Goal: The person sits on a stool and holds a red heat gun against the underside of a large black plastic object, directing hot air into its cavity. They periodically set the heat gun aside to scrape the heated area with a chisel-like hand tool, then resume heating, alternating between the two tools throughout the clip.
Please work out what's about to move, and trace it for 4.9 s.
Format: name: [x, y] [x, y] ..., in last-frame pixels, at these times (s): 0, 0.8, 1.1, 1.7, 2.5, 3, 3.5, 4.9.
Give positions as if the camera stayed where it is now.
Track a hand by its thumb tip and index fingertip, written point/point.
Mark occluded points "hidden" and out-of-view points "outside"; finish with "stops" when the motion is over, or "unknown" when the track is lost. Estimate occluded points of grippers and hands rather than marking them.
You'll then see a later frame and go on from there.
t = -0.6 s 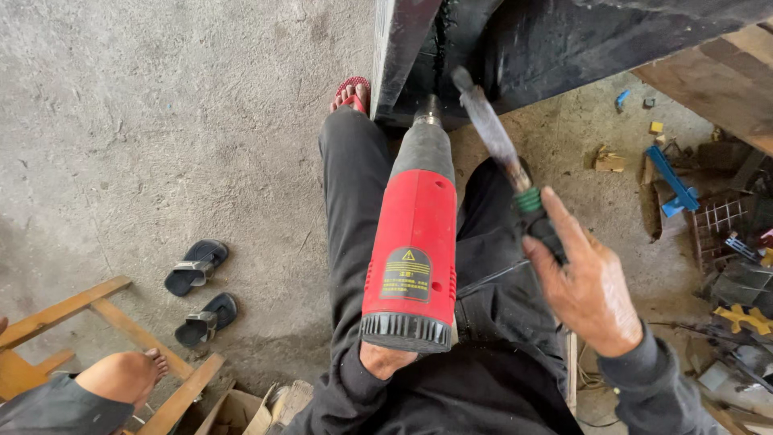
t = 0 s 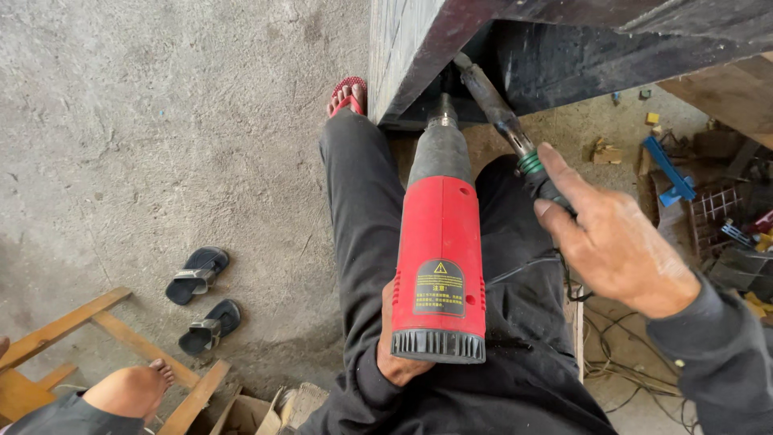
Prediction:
red heat gun: [440, 242] [440, 239] [439, 241] [438, 244] [441, 241] [439, 247] [439, 244] [434, 257]
soldering iron with green and black handle: [517, 143] [528, 130] [529, 132] [525, 135] [523, 147] [527, 161] [524, 158] [510, 154]
left hand: [421, 269]/[445, 261] [426, 273]/[445, 262] [438, 291]/[443, 273] [444, 298]/[447, 281] [449, 292]/[453, 276] [442, 294]/[449, 276] [444, 292]/[450, 270] [448, 309]/[448, 286]
right hand: [542, 208]/[548, 145] [552, 192]/[550, 125] [560, 194]/[552, 129] [575, 196]/[553, 135] [577, 220]/[558, 144] [569, 225]/[559, 158] [558, 227]/[562, 165] [536, 225]/[533, 155]

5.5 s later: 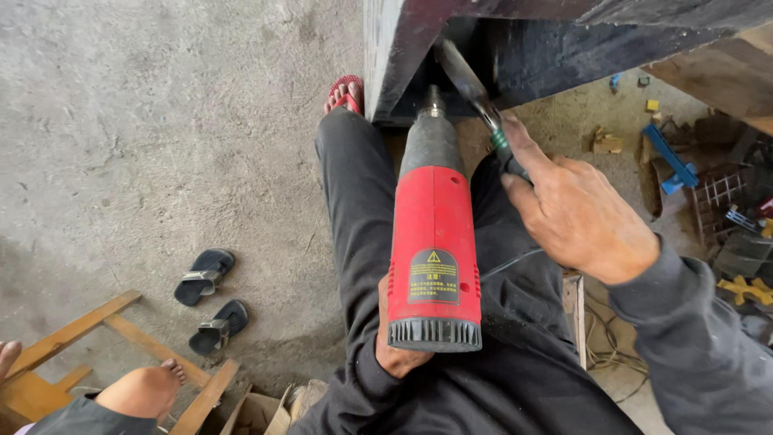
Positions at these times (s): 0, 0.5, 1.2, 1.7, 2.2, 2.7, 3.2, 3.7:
red heat gun: [432, 231] [432, 249] [438, 242] [437, 242] [439, 242] [442, 240] [436, 243] [435, 246]
soldering iron with green and black handle: [492, 121] [506, 139] [509, 124] [504, 137] [518, 142] [522, 133] [515, 153] [511, 144]
left hand: [450, 283]/[450, 258] [442, 293]/[449, 273] [441, 286]/[449, 266] [444, 288]/[451, 268] [442, 286]/[451, 267] [448, 289]/[455, 270] [427, 277]/[444, 263] [429, 286]/[442, 269]
right hand: [512, 185]/[516, 114] [524, 208]/[536, 143] [540, 185]/[540, 121] [539, 205]/[530, 135] [552, 206]/[552, 140] [556, 195]/[553, 130] [545, 222]/[534, 145] [546, 211]/[535, 141]

